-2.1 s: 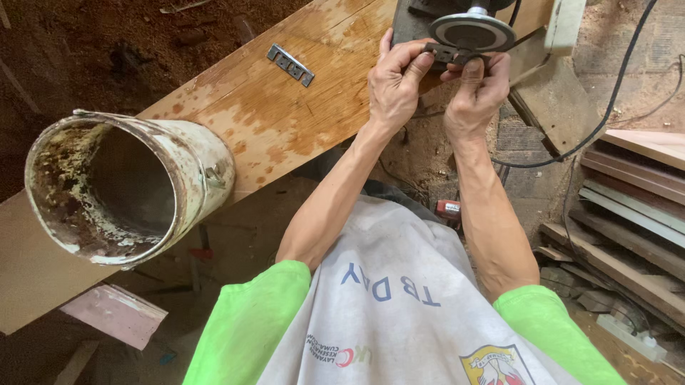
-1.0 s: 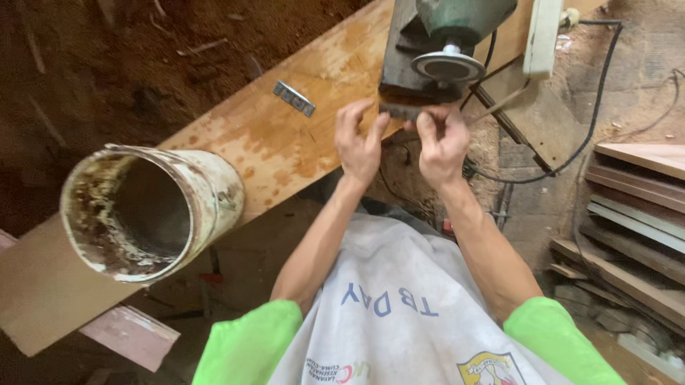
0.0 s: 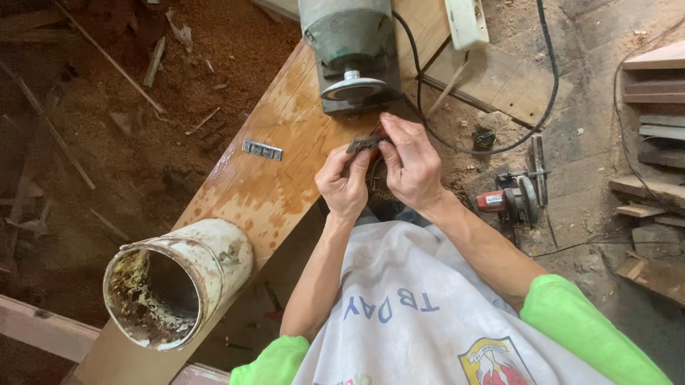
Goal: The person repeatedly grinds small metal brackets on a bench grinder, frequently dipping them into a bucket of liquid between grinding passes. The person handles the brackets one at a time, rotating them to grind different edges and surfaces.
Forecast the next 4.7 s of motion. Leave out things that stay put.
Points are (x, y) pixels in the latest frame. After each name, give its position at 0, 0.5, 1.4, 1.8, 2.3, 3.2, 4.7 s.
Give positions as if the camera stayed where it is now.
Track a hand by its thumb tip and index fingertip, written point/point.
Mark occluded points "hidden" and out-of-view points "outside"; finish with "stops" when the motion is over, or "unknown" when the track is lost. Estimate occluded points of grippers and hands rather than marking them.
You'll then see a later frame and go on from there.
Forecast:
slotted metal bracket: (366, 142) (366, 143) (293, 188) (240, 218) (167, 260) (338, 147) (368, 142)
left hand: (366, 154)/(362, 146) (369, 153)/(362, 146) (304, 199)/(300, 182) (282, 246)/(275, 235) (264, 247)/(262, 236) (323, 148)/(321, 137) (354, 143)/(355, 130)
right hand: (381, 140)/(386, 119) (380, 141)/(376, 128) (290, 208)/(270, 193) (160, 296)/(138, 301) (171, 259)/(163, 252) (342, 171)/(344, 153) (373, 161)/(380, 147)

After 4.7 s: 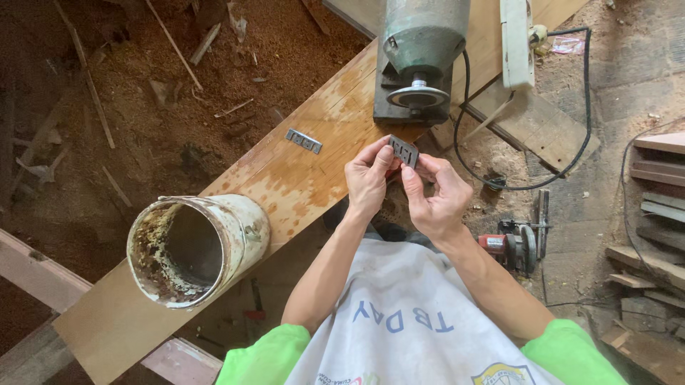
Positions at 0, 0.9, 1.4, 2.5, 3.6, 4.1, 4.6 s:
slotted metal bracket: (404, 151) (411, 150) (407, 153) (406, 153) (418, 109) (423, 108) (425, 105)
left hand: (388, 150)/(391, 138) (391, 158)/(391, 144) (387, 156)/(389, 142) (386, 154)/(392, 147) (397, 111)/(395, 102) (400, 112)/(397, 102) (404, 109)/(401, 101)
right hand: (409, 168)/(417, 156) (434, 158)/(428, 151) (418, 167)/(422, 155) (423, 164)/(422, 151) (431, 114)/(430, 110) (435, 113)/(434, 110) (438, 108)/(436, 109)

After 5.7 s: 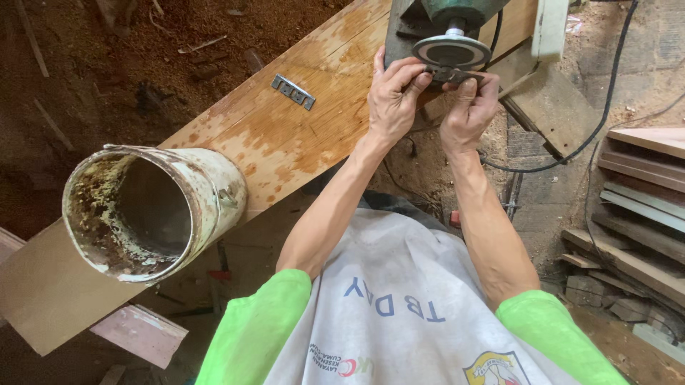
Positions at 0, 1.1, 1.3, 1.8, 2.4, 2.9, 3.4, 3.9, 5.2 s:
slotted metal bracket: (454, 75) (453, 74) (453, 74) (451, 74) (447, 72) (445, 72) (441, 72) (438, 72) (409, 107)
left hand: (429, 76)/(427, 67) (430, 76)/(429, 68) (428, 76)/(427, 68) (426, 75)/(425, 66) (423, 72)/(424, 66) (421, 71)/(424, 65) (417, 71)/(420, 69) (416, 70)/(419, 69) (388, 105)/(388, 92)
right hand: (471, 81)/(464, 81) (471, 80)/(468, 83) (470, 78)/(467, 83) (466, 77)/(465, 82) (464, 75)/(463, 80) (460, 75)/(461, 79) (459, 76)/(458, 79) (455, 75)/(457, 82) (422, 116)/(423, 115)

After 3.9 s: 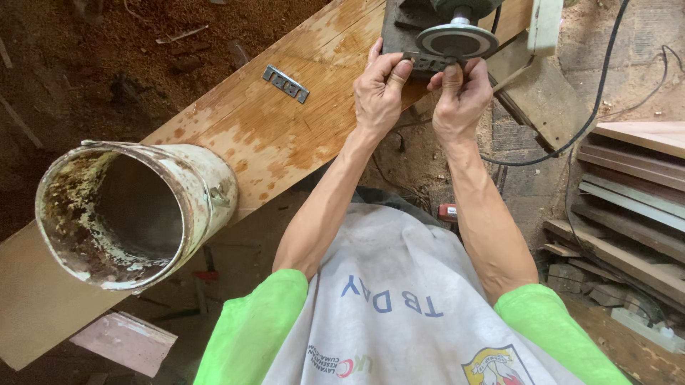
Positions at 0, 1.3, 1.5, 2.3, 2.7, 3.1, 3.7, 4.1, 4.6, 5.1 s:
slotted metal bracket: (432, 63) (402, 100) (397, 108) (407, 109) (412, 108) (419, 107) (434, 123) (436, 125) (426, 92) (428, 80)
left hand: (410, 61)/(412, 60) (381, 97)/(380, 84) (377, 108)/(379, 94) (390, 109)/(394, 95) (395, 108)/(399, 94) (400, 106)/(403, 93) (404, 123)/(402, 102) (409, 124)/(406, 102) (403, 95)/(404, 85) (408, 81)/(407, 71)
right hand: (450, 67)/(451, 73) (417, 109)/(417, 108) (401, 124)/(408, 115) (406, 128)/(418, 116) (412, 126)/(424, 114) (419, 127)/(431, 113) (460, 125)/(474, 117) (460, 129)/(476, 117) (449, 99)/(448, 90) (448, 87)/(445, 81)

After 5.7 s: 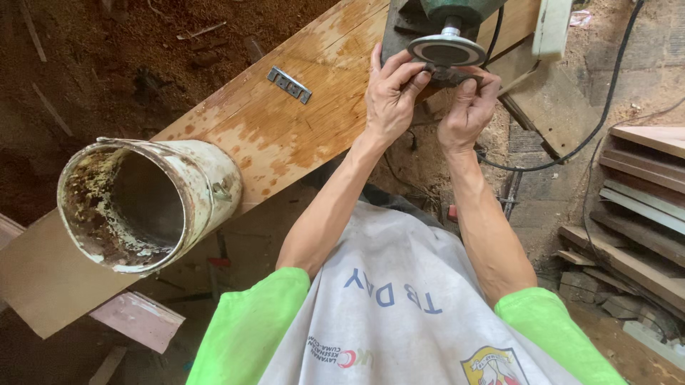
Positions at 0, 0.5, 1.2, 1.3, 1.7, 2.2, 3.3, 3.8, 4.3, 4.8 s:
slotted metal bracket: (451, 75) (454, 74) (453, 70) (451, 70) (449, 70) (445, 68) (438, 65) (433, 67) (370, 137) (358, 142)
left hand: (428, 75)/(427, 66) (429, 74)/(428, 64) (428, 71)/(427, 64) (426, 71)/(426, 64) (424, 70)/(424, 63) (422, 67)/(423, 61) (414, 64)/(420, 58) (409, 65)/(417, 60) (370, 157)/(363, 143) (346, 153)/(346, 142)
right hand: (470, 82)/(465, 74) (471, 79)/(465, 75) (469, 78)/(466, 75) (468, 77)/(465, 74) (465, 73)/(464, 74) (463, 73)/(461, 76) (453, 68)/(453, 70) (448, 67)/(450, 69) (375, 143)/(381, 141) (414, 156)/(430, 141)

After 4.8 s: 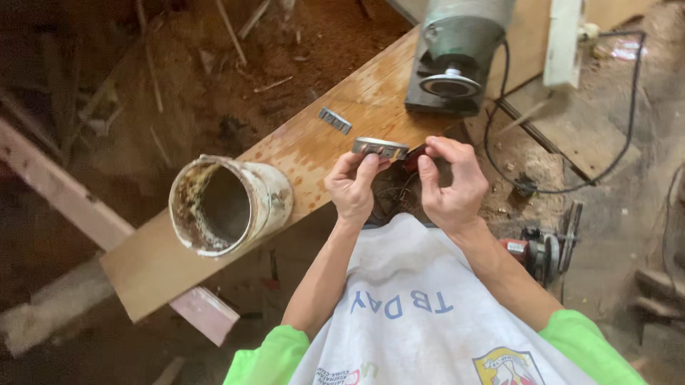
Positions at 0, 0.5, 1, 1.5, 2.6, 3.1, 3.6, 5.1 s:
slotted metal bracket: (380, 149) (409, 146) (407, 145) (391, 147) hidden (319, 112) (430, 110) (481, 142)
left hand: (370, 157)/(369, 149) (404, 157)/(402, 149) (406, 156)/(401, 149) (393, 160)/(389, 152) (344, 198)/(345, 188) (309, 128)/(310, 117) (408, 104)/(414, 97) (441, 143)/(438, 129)
right hand: (422, 154)/(433, 139) (422, 145)/(430, 124) (419, 147)/(421, 134) (401, 152)/(402, 138) (249, 200)/(255, 197) (312, 119)/(316, 105) (436, 128)/(446, 109) (519, 158)/(508, 145)

